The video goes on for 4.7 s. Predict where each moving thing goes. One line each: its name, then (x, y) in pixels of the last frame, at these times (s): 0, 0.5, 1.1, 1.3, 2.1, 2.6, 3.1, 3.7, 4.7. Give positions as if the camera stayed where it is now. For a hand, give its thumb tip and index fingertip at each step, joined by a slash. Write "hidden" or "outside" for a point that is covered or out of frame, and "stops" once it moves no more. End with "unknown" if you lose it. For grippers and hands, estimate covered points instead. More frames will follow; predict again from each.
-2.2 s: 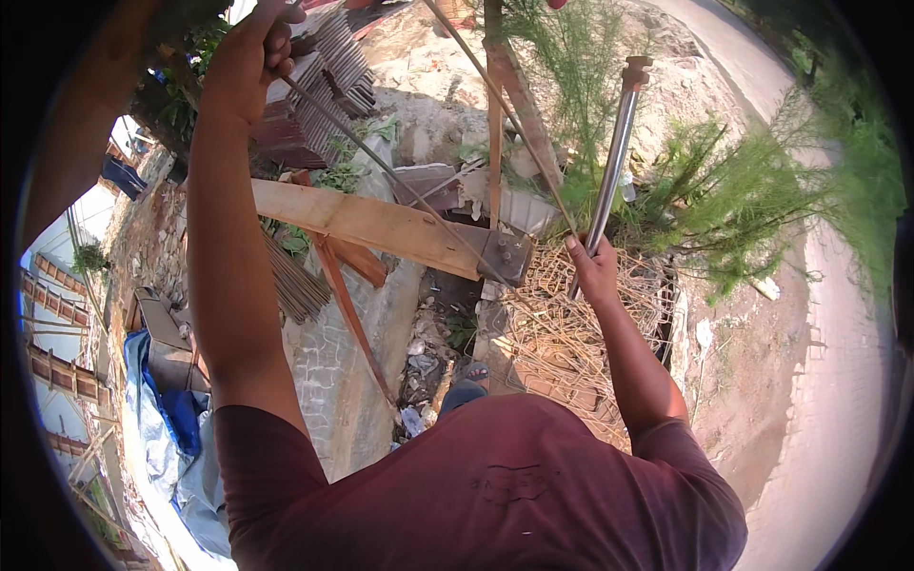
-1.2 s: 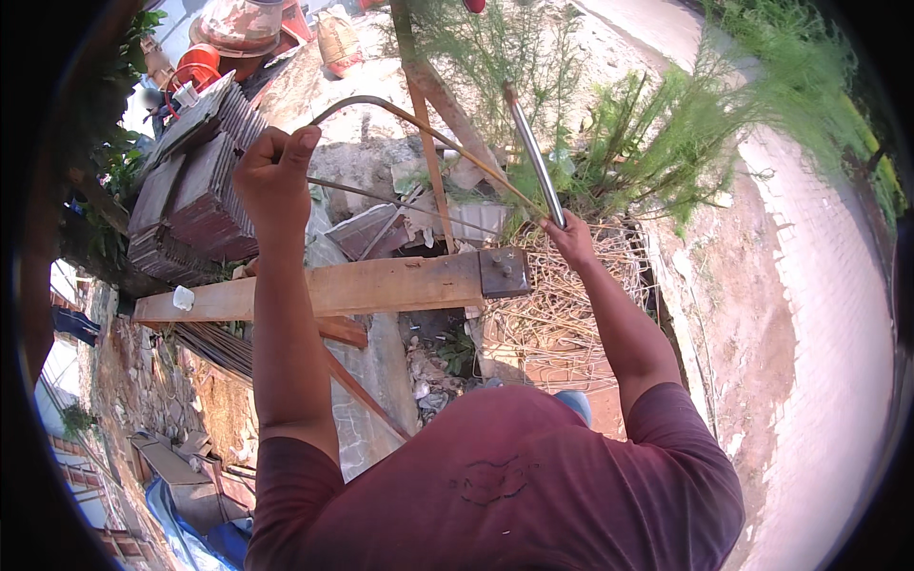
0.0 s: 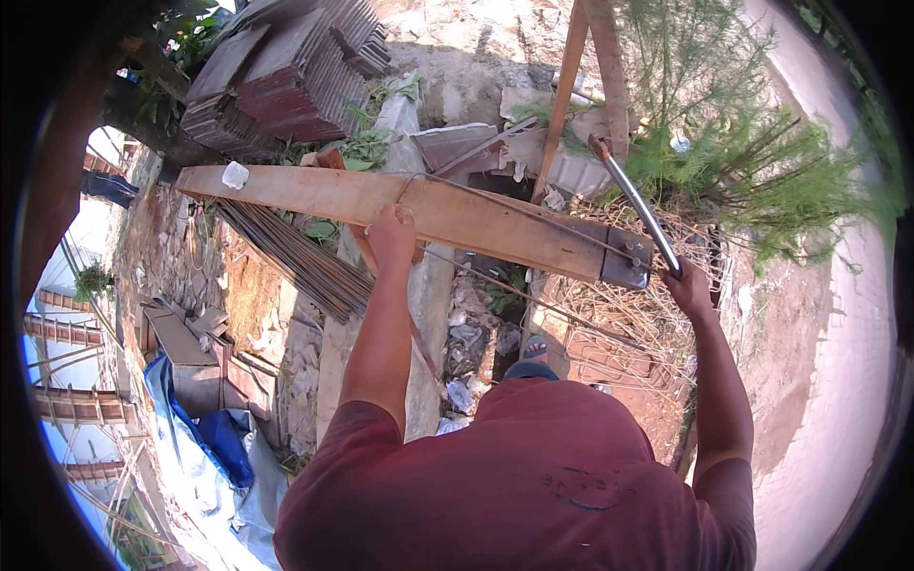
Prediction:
steel rebar bending wrench: (638, 204) (663, 211) (715, 264) (700, 236) (690, 234) (686, 314) (683, 314) (629, 280) (697, 219)
thin steel rebar rod: (521, 213) (548, 221) (553, 228) (554, 234) (547, 234) (551, 225) (546, 218) (523, 208) (532, 218)
left hand: (408, 215)/(398, 213) (432, 199)/(402, 182) (425, 203)/(398, 183) (408, 215)/(401, 192) (415, 220)/(398, 193) (421, 199)/(395, 181) (435, 195)/(406, 177) (383, 224)/(386, 200) (394, 185)/(388, 191)
right hand: (666, 275)/(678, 273) (686, 275)/(699, 276) (754, 239)/(763, 240) (726, 189)/(727, 187) (716, 190)/(715, 191) (732, 340)/(735, 343) (725, 354)/(729, 357) (633, 349)/(638, 351) (663, 263)/(665, 278)

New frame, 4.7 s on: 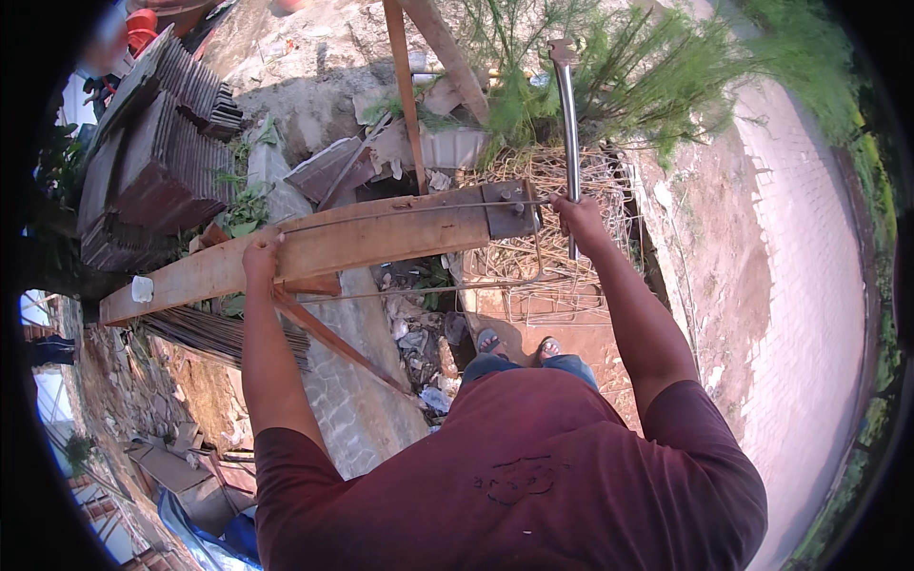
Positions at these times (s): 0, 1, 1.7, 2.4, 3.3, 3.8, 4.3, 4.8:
steel rebar bending wrench: (571, 143) (568, 139) (592, 160) (580, 160) (592, 268) (606, 216) (621, 229) (608, 244)
thin steel rebar rod: (407, 211) (409, 208) (421, 216) (425, 218) (421, 208) (432, 285) (442, 278) (466, 302)
left hand: (275, 235)/(272, 243) (280, 237)/(264, 242) (269, 244)/(255, 250) (268, 241)/(256, 247) (279, 235)/(266, 239) (433, 295)/(427, 282) (407, 250)/(405, 262) (426, 290)/(433, 308)
right hand: (554, 198)/(562, 212) (579, 201)/(589, 212) (605, 107)/(604, 109) (581, 112)/(588, 109) (643, 299)/(646, 297) (639, 250)/(649, 258) (641, 273)/(653, 285) (636, 281)/(646, 288)

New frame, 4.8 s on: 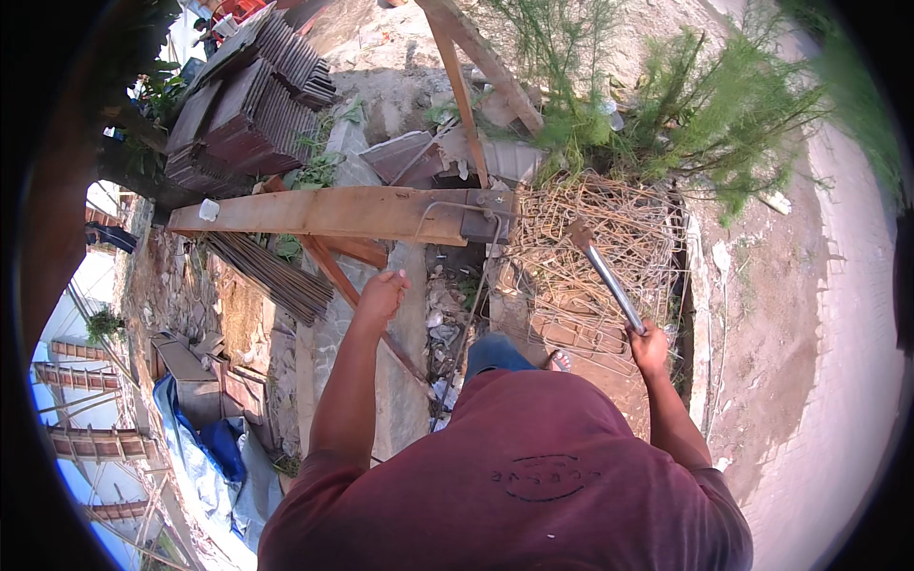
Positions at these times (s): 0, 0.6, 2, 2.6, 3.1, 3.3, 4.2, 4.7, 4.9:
steel rebar bending wrench: (608, 280) (593, 244) (587, 176) (564, 287) (591, 245) (653, 258) (662, 416) (638, 380) (636, 391)
thin steel rebar rod: (436, 293) (436, 296) (463, 286) (441, 298) (445, 286) (473, 294) hidden hidden hidden
left hand: (402, 271)/(405, 288) (407, 268)/(409, 281) (411, 279)/(417, 290) (409, 266)/(414, 281) (409, 263)/(416, 279) (454, 318)/(448, 321) (667, 258)/(670, 234) (421, 310)/(413, 290) (460, 237)/(453, 212)
right hand: (627, 326)/(639, 338) (634, 289)/(647, 302) (613, 147)/(611, 141) (603, 334)/(615, 335) (625, 293)/(639, 297) (655, 321)/(665, 327) (655, 446)/(653, 452) (646, 405)/(648, 410) (638, 414)/(638, 423)

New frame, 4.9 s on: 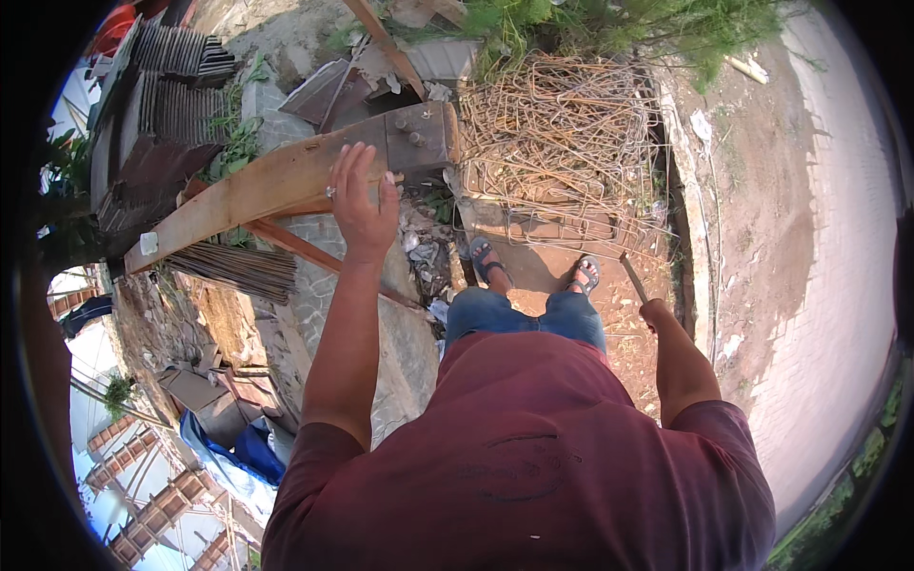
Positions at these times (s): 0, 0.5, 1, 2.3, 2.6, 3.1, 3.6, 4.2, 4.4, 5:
steel rebar bending wrench: (637, 285) (575, 258) (626, 284) (354, 20) (234, 172) (214, 208) (219, 198) (221, 198) (218, 204) (212, 211)
thin steel rebar rod: hidden hidden hidden hidden hidden hidden hidden (243, 263) (251, 264) (253, 282)
left hand: (387, 175)/(370, 148) (402, 125)/(398, 108) (396, 123)/(395, 110) (236, 220)/(233, 218) (359, 299)/(357, 300) (376, 311)/(382, 311) (295, 261)/(298, 265) (294, 260)/(297, 262) (319, 257)/(321, 263) (335, 292)/(345, 286)
right hand: (643, 310)/(645, 319) (586, 291)/(598, 292) (631, 308)/(632, 314) (370, 72)/(391, 69) (261, 164)/(267, 149) (238, 204)/(223, 187) (239, 201)/(222, 186) (240, 202)/(227, 184) (238, 205)/(223, 188) (236, 201)/(232, 189)

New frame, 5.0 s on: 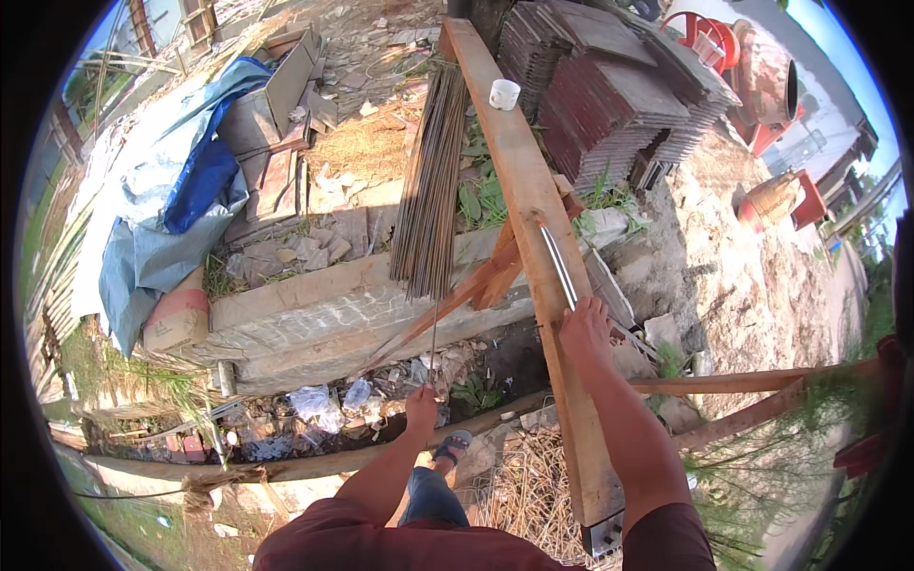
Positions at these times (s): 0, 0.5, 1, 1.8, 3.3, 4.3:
steel rebar bending wrench: (560, 268) (504, 447) outside outside outside (649, 530)
thin steel rebar rod: (438, 264) (437, 427) (589, 544) (593, 458) (590, 498) (595, 513)
left hand: (429, 387)/(437, 398) (447, 512)/(453, 520) outside (602, 423)/(595, 389) stops
right hand: (569, 316)/(582, 311) (482, 463)/(491, 460) outside outside outside (667, 525)/(672, 527)

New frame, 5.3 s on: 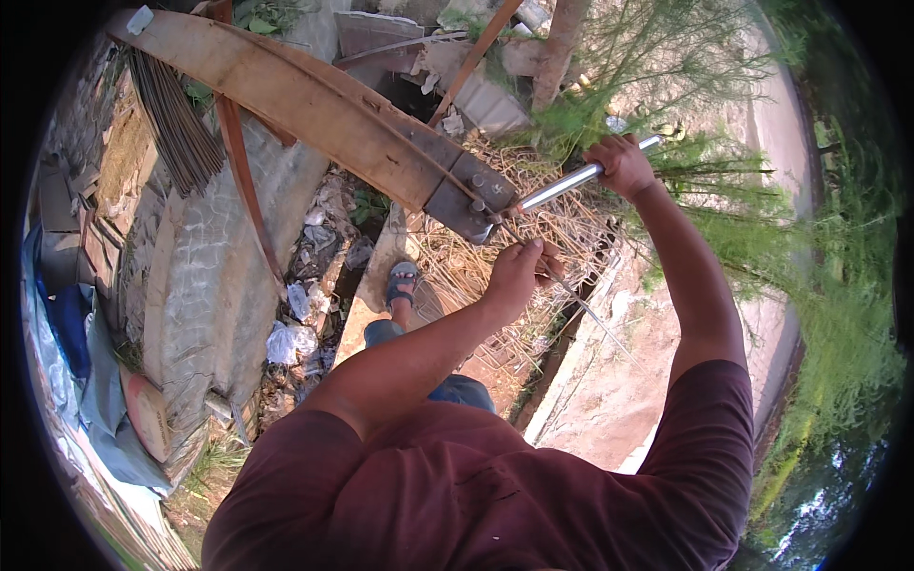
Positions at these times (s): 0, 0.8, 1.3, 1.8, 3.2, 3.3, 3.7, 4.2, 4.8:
steel rebar bending wrench: (577, 178) (559, 153) (573, 168) (540, 274) (512, 283) (512, 279) (498, 283) (516, 279) (576, 168)
thin steel rebar rod: (478, 204) (485, 210) (490, 217) (456, 310) (451, 225) (456, 215) (431, 182) (453, 204) (99, 454)
left hand: (536, 241)/(554, 253) (640, 429)/(648, 422) (572, 472)/(563, 485) (298, 451)/(294, 451) (322, 357)/(321, 360) (348, 355)/(338, 345) (404, 265)/(371, 233) (415, 259)/(403, 258) (228, 504)/(251, 495)
right hand: (602, 168)/(592, 160) (625, 159)/(629, 156) (633, 196)/(637, 192) (566, 321)/(583, 314) (528, 351)/(535, 348) (530, 346)/(540, 337) (521, 350)/(529, 344) (540, 344)/(545, 339) (574, 321)/(575, 295)

